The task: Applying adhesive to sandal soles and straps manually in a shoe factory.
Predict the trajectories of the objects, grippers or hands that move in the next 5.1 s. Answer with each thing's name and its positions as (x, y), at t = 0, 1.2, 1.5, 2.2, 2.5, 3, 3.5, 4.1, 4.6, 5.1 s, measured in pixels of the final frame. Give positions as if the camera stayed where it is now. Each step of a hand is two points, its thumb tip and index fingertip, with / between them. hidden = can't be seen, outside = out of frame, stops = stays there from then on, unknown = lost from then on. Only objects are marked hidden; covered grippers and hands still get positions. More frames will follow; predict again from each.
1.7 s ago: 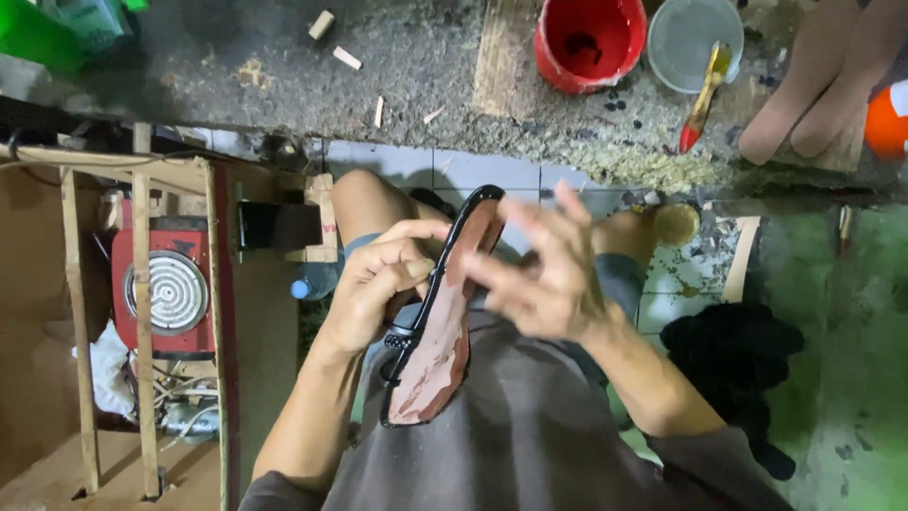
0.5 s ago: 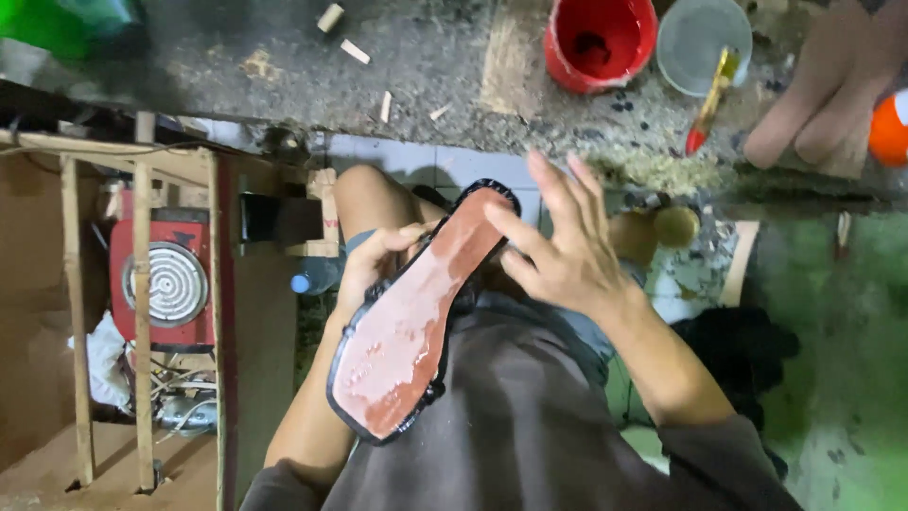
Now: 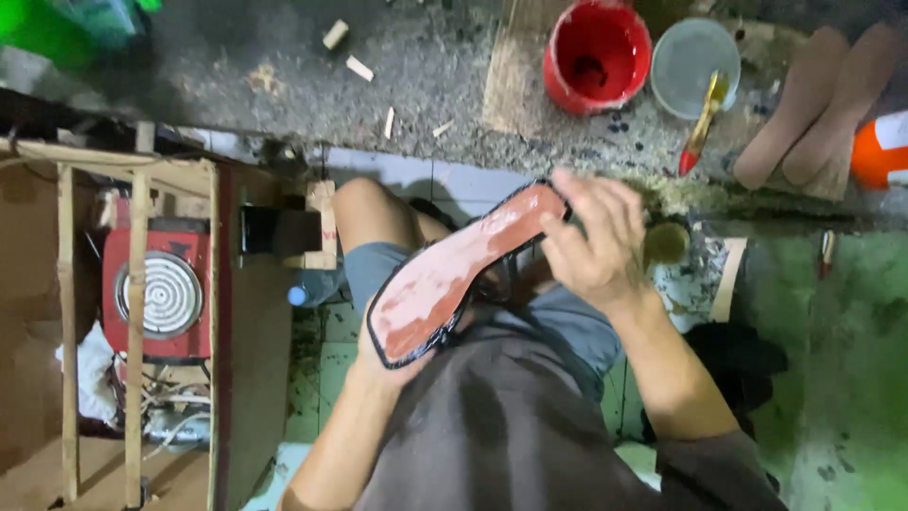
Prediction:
black strappy sandal with glue-coated brown underside: (457, 270) (424, 238) (452, 251) (458, 257) (458, 262) (459, 259) (457, 269) (447, 284) (454, 308) (457, 352)
left hand: (407, 245)/(427, 254) (362, 266)/(368, 262) (393, 291)/(400, 280) (408, 294)/(408, 287) (414, 299)/(414, 291) (420, 304)/(416, 299) (416, 332)/(409, 320) (414, 345)/(405, 338) (420, 369)/(414, 358) (414, 395)/(412, 382)
right hand: (549, 211)/(548, 212) (551, 158)/(532, 155) (486, 289)/(458, 239) (468, 278)/(461, 218) (478, 288)/(462, 245) (466, 343)/(443, 307) (476, 313)/(470, 251) (443, 373)/(429, 334) (482, 400)/(447, 358) (496, 402)/(465, 359)

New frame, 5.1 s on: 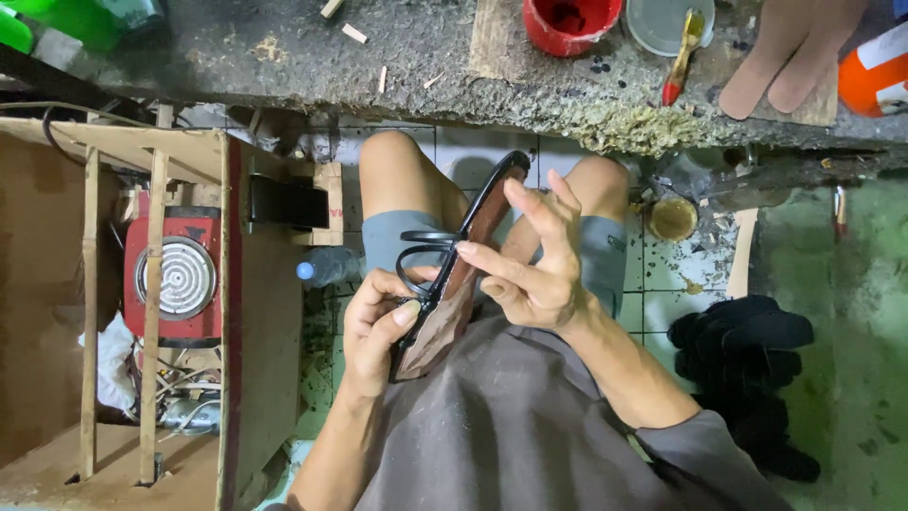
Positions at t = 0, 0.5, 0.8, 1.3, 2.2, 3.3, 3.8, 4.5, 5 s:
black strappy sandal with glue-coated brown underside: (454, 270) (448, 285) (431, 254) (395, 218) (440, 198) (465, 235) (457, 214) (432, 184) (415, 176)
left hand: (413, 309)/(412, 302) (403, 314)/(408, 307) (382, 276)/(388, 272) (346, 223)/(354, 235) (384, 228)/(396, 228) (412, 246)/(424, 248) (393, 232)/(411, 233) (367, 187)/(394, 171) (406, 214)/(379, 200)
right hand: (491, 298)/(459, 261) (475, 298)/(455, 260) (453, 275)/(425, 247) (561, 12)/outside (458, 266)/(426, 224) (475, 299)/(453, 258) (492, 255)/(462, 211) (509, 125)/(496, 85) outside/(576, 29)

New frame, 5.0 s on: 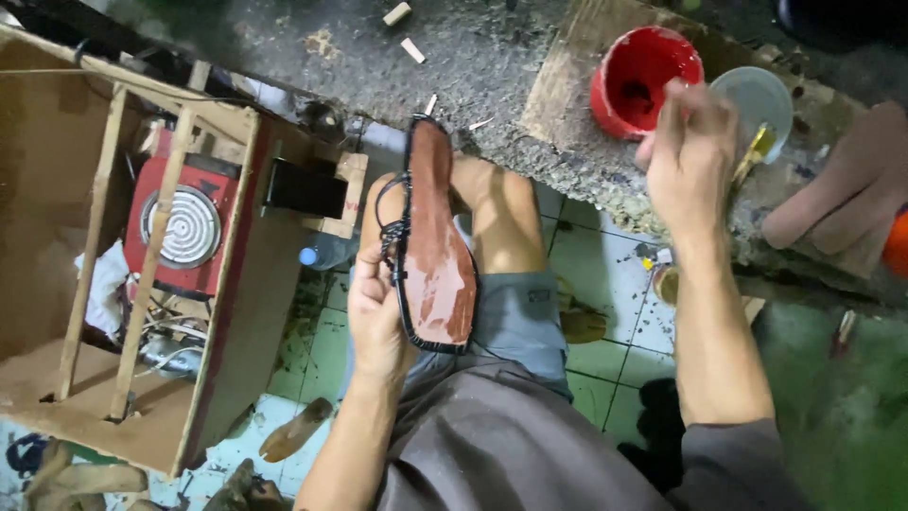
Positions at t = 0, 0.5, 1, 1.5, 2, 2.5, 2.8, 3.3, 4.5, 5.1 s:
black strappy sandal with glue-coated brown underside: (431, 236) (471, 251) (476, 263) (463, 279) (458, 302) (470, 287) (479, 284) (440, 262) (443, 269) (445, 272)
left hand: (412, 277)/(390, 247) (413, 304)/(425, 252) (423, 269)/(433, 262) (419, 293)/(425, 281) (417, 312)/(425, 297) (427, 298)/(430, 282) (427, 279)/(439, 268) (399, 262)/(410, 255) (411, 284)/(403, 278) (412, 279)/(416, 274)
right hand: (675, 109)/(638, 129) (489, 321)/(464, 272) (497, 339)/(468, 294) (492, 353)/(458, 325) (471, 405)/(447, 358) (503, 370)/(470, 341) (481, 360)/(465, 309) (557, 216)/(541, 192) (451, 350)/(417, 300) (450, 359)/(422, 308)

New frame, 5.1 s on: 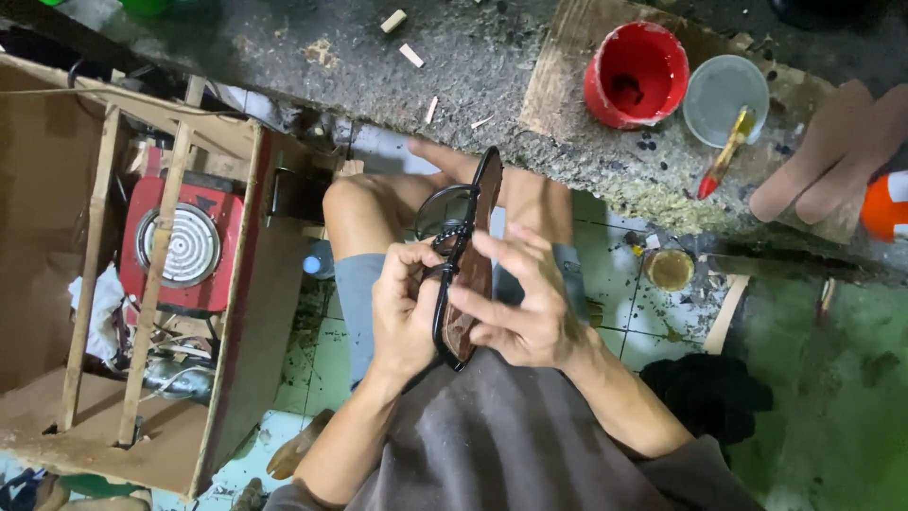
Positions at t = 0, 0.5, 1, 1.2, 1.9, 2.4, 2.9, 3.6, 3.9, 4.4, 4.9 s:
black strappy sandal with glue-coated brown underside: (464, 261) (468, 256) (474, 265) (474, 266) (461, 254) (467, 256) (487, 272) (482, 281) (489, 282) (488, 284) (480, 271)
left hand: (432, 271)/(436, 265) (435, 267)/(449, 260) (441, 263)/(452, 257) (443, 270)/(456, 263) (440, 254)/(424, 230) (432, 252)/(438, 234) (453, 255)/(465, 241) (460, 247)/(479, 236) (475, 248)/(492, 240) (476, 244)/(494, 241) (473, 230)/(488, 227)
right hand: (482, 340)/(450, 295) (497, 291)/(472, 266) (490, 355)/(462, 310) (498, 312)/(519, 248) (642, 62)/(697, 29) (493, 298)/(463, 242) (502, 327)/(471, 280) (503, 323)/(483, 265) (502, 334)/(477, 282) (495, 334)/(468, 289) (483, 313)/(458, 254)

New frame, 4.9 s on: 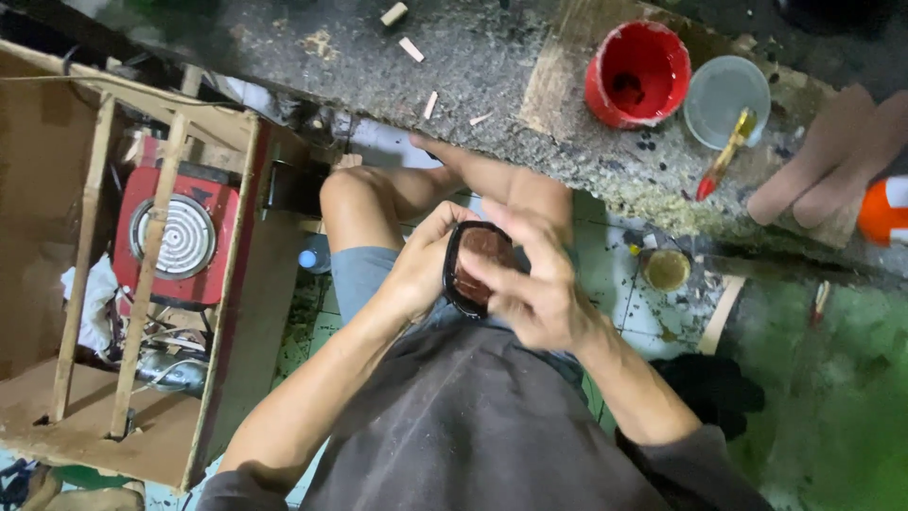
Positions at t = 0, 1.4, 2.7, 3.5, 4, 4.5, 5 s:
black strappy sandal with glue-coated brown underside: (478, 270) (482, 268) (510, 304) (512, 309) (499, 297) (466, 239) (463, 230)
left hand: (472, 229)/(487, 226) (472, 228)/(476, 215) (480, 218)/(488, 224) (470, 206)/(479, 213) (458, 200)/(470, 205) (449, 210)/(460, 216) (443, 233)/(446, 227)
right hand: (480, 313)/(456, 253) (556, 228)/(525, 226) (491, 271)/(466, 243) (502, 290)/(466, 256) (510, 275)/(474, 262) (529, 271)/(510, 243) (456, 258)/(499, 207)

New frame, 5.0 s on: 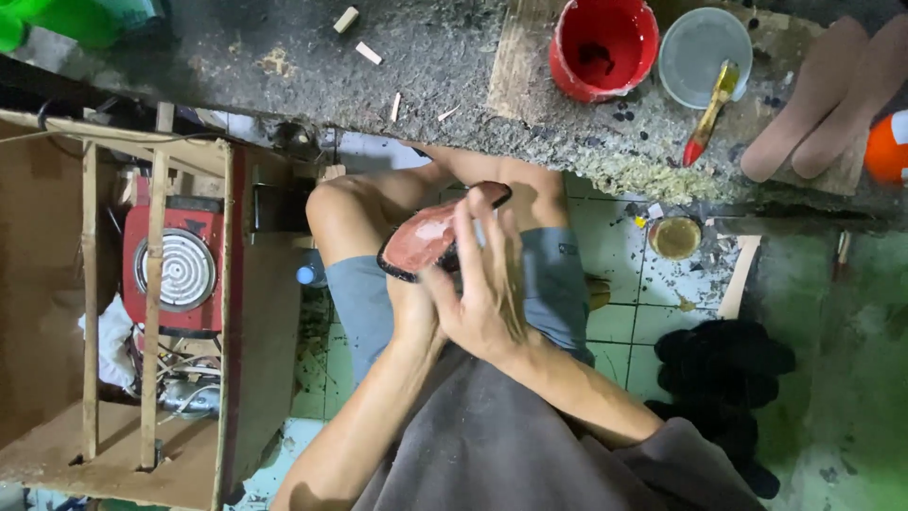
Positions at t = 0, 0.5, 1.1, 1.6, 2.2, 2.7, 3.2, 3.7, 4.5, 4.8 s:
black strappy sandal with glue-coated brown underside: (441, 233) (421, 246) (411, 234) (352, 288) hidden hidden hidden hidden hidden hidden
black strappy sandal: hidden hidden hidden hidden hidden hidden outside (219, 265) (293, 46) (295, 49)
black strappy sandal: hidden hidden hidden hidden hidden hidden hidden (278, 283) (360, 58) (364, 48)
left hand: (422, 239)/(424, 232) (392, 277)/(375, 264) (377, 269)/(359, 254) (278, 291)/(310, 273) (232, 241)/(237, 223) unknown
right hand: (428, 266)/(461, 209) (435, 306)/(417, 264) (419, 314)/(397, 275) (458, 260)/(414, 217) unknown

